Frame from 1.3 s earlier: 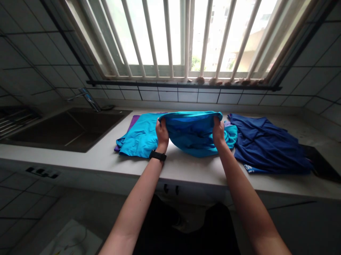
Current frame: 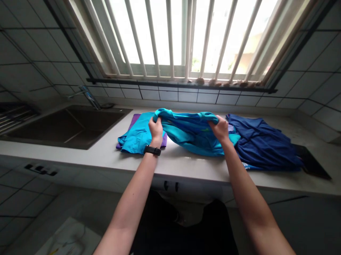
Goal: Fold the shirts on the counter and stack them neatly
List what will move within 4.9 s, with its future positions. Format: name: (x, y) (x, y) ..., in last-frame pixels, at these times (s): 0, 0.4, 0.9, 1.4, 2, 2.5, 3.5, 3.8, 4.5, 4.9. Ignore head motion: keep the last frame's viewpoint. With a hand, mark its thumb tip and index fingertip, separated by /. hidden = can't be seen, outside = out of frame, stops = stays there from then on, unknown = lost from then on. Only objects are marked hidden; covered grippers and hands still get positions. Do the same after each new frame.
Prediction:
teal T-shirt with white print: (193, 132) (195, 110) (200, 150) (199, 151) (199, 150) (198, 150) (197, 150) (196, 149) stops
left hand: (161, 114)/(160, 117) (133, 66)/(121, 74) (168, 128)/(168, 126) (174, 127)/(171, 129) (170, 125)/(167, 129) (167, 128)/(165, 127) (165, 124)/(164, 124) (162, 122)/(162, 118) (171, 134)/(170, 134) (171, 134)/(170, 132)
right hand: (207, 118)/(213, 123) (261, 72)/(264, 73) (218, 129)/(213, 125) (206, 134)/(200, 134) (210, 132)/(209, 124) (207, 128)/(205, 128) (211, 129)/(205, 129) (210, 125)/(208, 122) (203, 135)/(201, 131) (202, 134)/(201, 129)

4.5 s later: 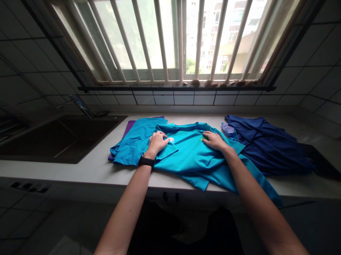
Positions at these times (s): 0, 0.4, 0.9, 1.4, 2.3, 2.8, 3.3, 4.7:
teal T-shirt with white print: (195, 153) (195, 152) (194, 152) (190, 152) (189, 153) (190, 154) (189, 154) (185, 164)
left hand: (168, 140)/(168, 140) (168, 140)/(167, 137) (168, 140)/(168, 138) (141, 124)/(143, 125) (125, 134)/(124, 129) (184, 132)/(183, 131) (181, 160)/(177, 160) (137, 191)/(140, 178)
right hand: (202, 139)/(200, 135) (202, 138)/(200, 133) (205, 139)/(202, 135) (205, 139)/(202, 136) (205, 139)/(202, 136) (207, 140)/(203, 137) (204, 142)/(202, 138) (211, 189)/(206, 172)

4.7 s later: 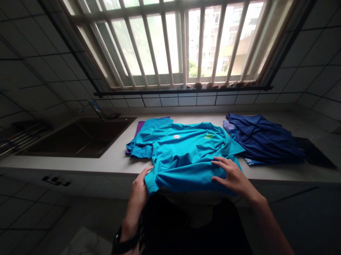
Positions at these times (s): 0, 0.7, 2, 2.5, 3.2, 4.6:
left hand: (151, 177)/(153, 168) (154, 168)/(156, 163) (147, 139)/(148, 138) (173, 145)/(172, 136) (177, 136)/(172, 135) (175, 137)/(171, 135)
right hand: (214, 177)/(209, 163) (238, 153)/(237, 147) (206, 138)/(208, 133) (210, 137)/(215, 132) (205, 134)/(203, 131) (198, 137)/(197, 134)

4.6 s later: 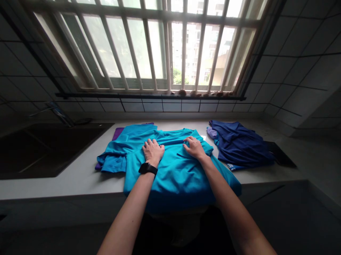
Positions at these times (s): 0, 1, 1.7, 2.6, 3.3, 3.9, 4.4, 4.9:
left hand: (160, 145)/(155, 144) (172, 150)/(171, 143) (118, 142)/(113, 143) (166, 157)/(166, 150) (172, 156)/(169, 152) (176, 161)/(171, 163) (174, 158)/(172, 160) (176, 163)/(173, 162)
right hand: (183, 145)/(183, 141) (181, 149)/(183, 141) (182, 148)/(182, 142) (183, 148)/(182, 142) (179, 152)/(181, 154) (176, 148)/(179, 151) (176, 149)/(179, 156) (176, 153)/(180, 158)

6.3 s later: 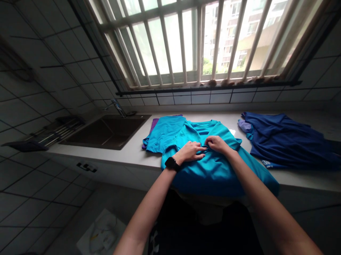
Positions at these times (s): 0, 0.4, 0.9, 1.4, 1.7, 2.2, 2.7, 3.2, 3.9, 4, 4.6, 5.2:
teal T-shirt with white print: (206, 157) (205, 157) (203, 156) (205, 157) (206, 157) (206, 164) (205, 160) (206, 153) (200, 135) stops
left hand: (204, 156)/(206, 151) (192, 161)/(190, 150) (190, 159)/(189, 150) (174, 192)/(168, 189) (179, 188)/(175, 189) (175, 187)/(173, 184) (161, 188)/(161, 178) (151, 175)/(159, 168) (176, 127)/(170, 123) (183, 134)/(180, 128) (199, 143)/(202, 136) (174, 154)/(184, 144)
right hand: (209, 143)/(204, 147) (206, 157)/(203, 147) (204, 155)/(205, 145) (281, 194)/(287, 194) (266, 192)/(275, 193) (264, 193)/(268, 195) (278, 191)/(275, 183) (281, 168)/(282, 168) (224, 120)/(229, 112) (213, 129)/(215, 122) (216, 131)/(219, 126) (217, 132)/(220, 126)

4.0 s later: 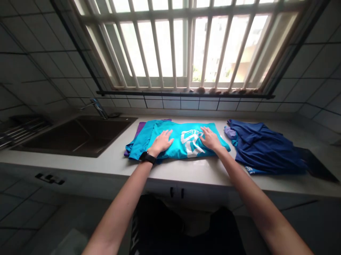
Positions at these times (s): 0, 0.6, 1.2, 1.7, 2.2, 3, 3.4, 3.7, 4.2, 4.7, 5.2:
teal T-shirt with white print: (186, 140) (186, 141) (188, 141) (190, 141) (193, 145) (205, 156) (205, 152) (204, 153) (204, 147) stops
left hand: (171, 140)/(168, 133) (187, 149)/(191, 142) (162, 161)/(172, 151) (170, 157)/(171, 159) (164, 164)/(168, 149) (168, 150)/(170, 149) (189, 145)/(188, 140) (186, 142)/(184, 138) (187, 140)/(184, 135) (184, 133)/(186, 126) (197, 156)/(199, 147)
right hand: (202, 135)/(203, 128) (205, 137)/(207, 132) (205, 138)/(208, 132) (178, 164)/(175, 150) (187, 161)/(180, 160) (234, 171)/(232, 167) (225, 149)/(229, 156) (221, 144)/(223, 148) (226, 133)/(225, 133) (232, 138)/(232, 130) (210, 153)/(212, 144)

